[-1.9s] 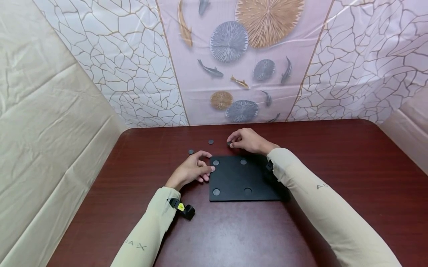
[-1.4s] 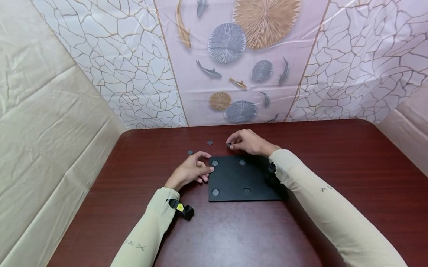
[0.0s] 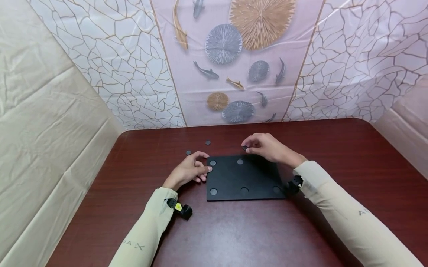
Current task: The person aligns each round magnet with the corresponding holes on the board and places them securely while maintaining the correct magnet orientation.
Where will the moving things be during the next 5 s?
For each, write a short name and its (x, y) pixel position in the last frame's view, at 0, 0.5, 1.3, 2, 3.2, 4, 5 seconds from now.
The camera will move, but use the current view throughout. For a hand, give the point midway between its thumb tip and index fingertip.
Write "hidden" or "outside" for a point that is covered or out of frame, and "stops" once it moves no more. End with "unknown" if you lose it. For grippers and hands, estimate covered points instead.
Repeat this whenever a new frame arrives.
small round gray magnet: (245, 148) (252, 150) (264, 152) (266, 158) stops
right hand: (248, 148) (256, 150) (267, 153) (270, 158) (271, 160) (271, 157) (271, 154)

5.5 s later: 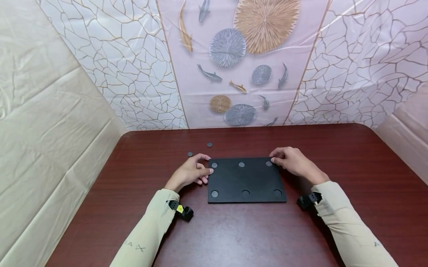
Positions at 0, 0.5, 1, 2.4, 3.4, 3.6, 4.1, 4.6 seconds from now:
left hand: (217, 165) (217, 165) (213, 162) (195, 154) (195, 155) stops

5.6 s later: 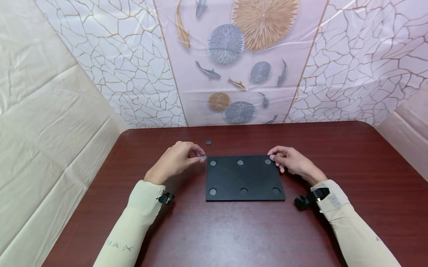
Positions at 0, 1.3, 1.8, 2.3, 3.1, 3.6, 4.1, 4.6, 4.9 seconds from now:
small round gray magnet: (203, 157) (222, 172) (228, 175) (235, 185) (243, 189) stops
left hand: (208, 159) (226, 172) (233, 175) (239, 183) (247, 188) stops

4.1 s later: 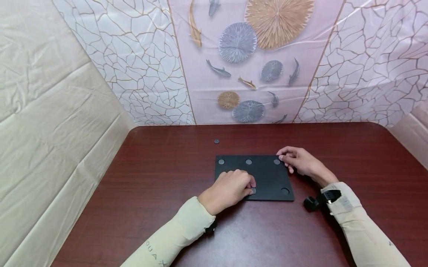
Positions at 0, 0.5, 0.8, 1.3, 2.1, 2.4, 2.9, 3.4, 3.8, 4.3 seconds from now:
left hand: (257, 189) (258, 188) (257, 187) (246, 175) (228, 150) (226, 145) (221, 142) stops

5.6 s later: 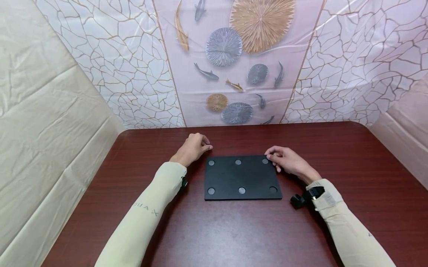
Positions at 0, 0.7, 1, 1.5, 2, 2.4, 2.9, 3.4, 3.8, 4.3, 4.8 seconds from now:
small round gray magnet: (210, 145) (220, 151) (227, 154) (233, 161) (240, 165) (246, 169) (251, 173) (258, 178) (265, 181) (269, 183) (275, 187)
left hand: (215, 146) (225, 152) (232, 155) (237, 162) (246, 167) (251, 171) (256, 173) (264, 179) (271, 181) (273, 184) (275, 187)

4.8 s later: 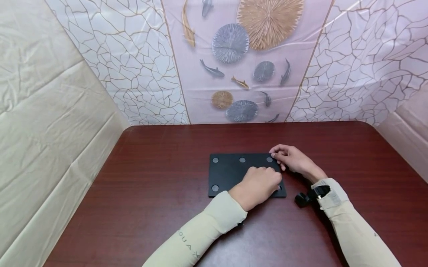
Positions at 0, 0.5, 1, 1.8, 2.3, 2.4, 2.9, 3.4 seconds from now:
left hand: (279, 186) (277, 186) (279, 188) (274, 174) (255, 161) (250, 158) (222, 149) (216, 156)

